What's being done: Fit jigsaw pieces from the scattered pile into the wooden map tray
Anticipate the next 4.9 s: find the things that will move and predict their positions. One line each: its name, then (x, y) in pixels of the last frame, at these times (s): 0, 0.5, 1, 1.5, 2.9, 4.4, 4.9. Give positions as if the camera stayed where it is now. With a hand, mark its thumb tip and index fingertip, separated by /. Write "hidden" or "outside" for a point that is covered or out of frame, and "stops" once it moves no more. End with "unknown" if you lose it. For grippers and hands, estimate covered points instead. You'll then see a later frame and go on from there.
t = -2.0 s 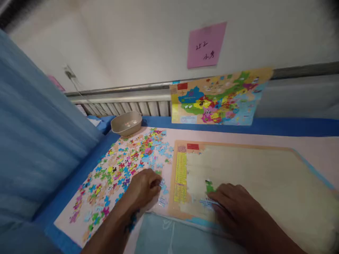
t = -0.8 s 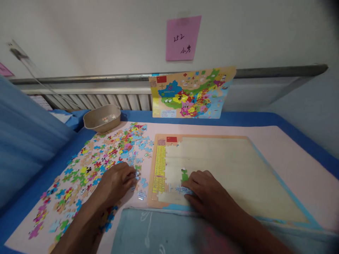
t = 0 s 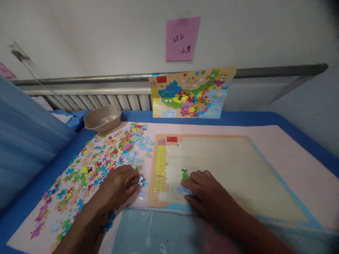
light blue jigsaw piece with printed text: (141, 181) (150, 189) (146, 188) (154, 190) (155, 189) (140, 194) (140, 194)
left hand: (135, 181)/(136, 183) (140, 192)/(149, 190) (139, 188)/(143, 189) (147, 191)/(149, 194) (147, 190)/(150, 190) (125, 171)/(129, 174) unknown

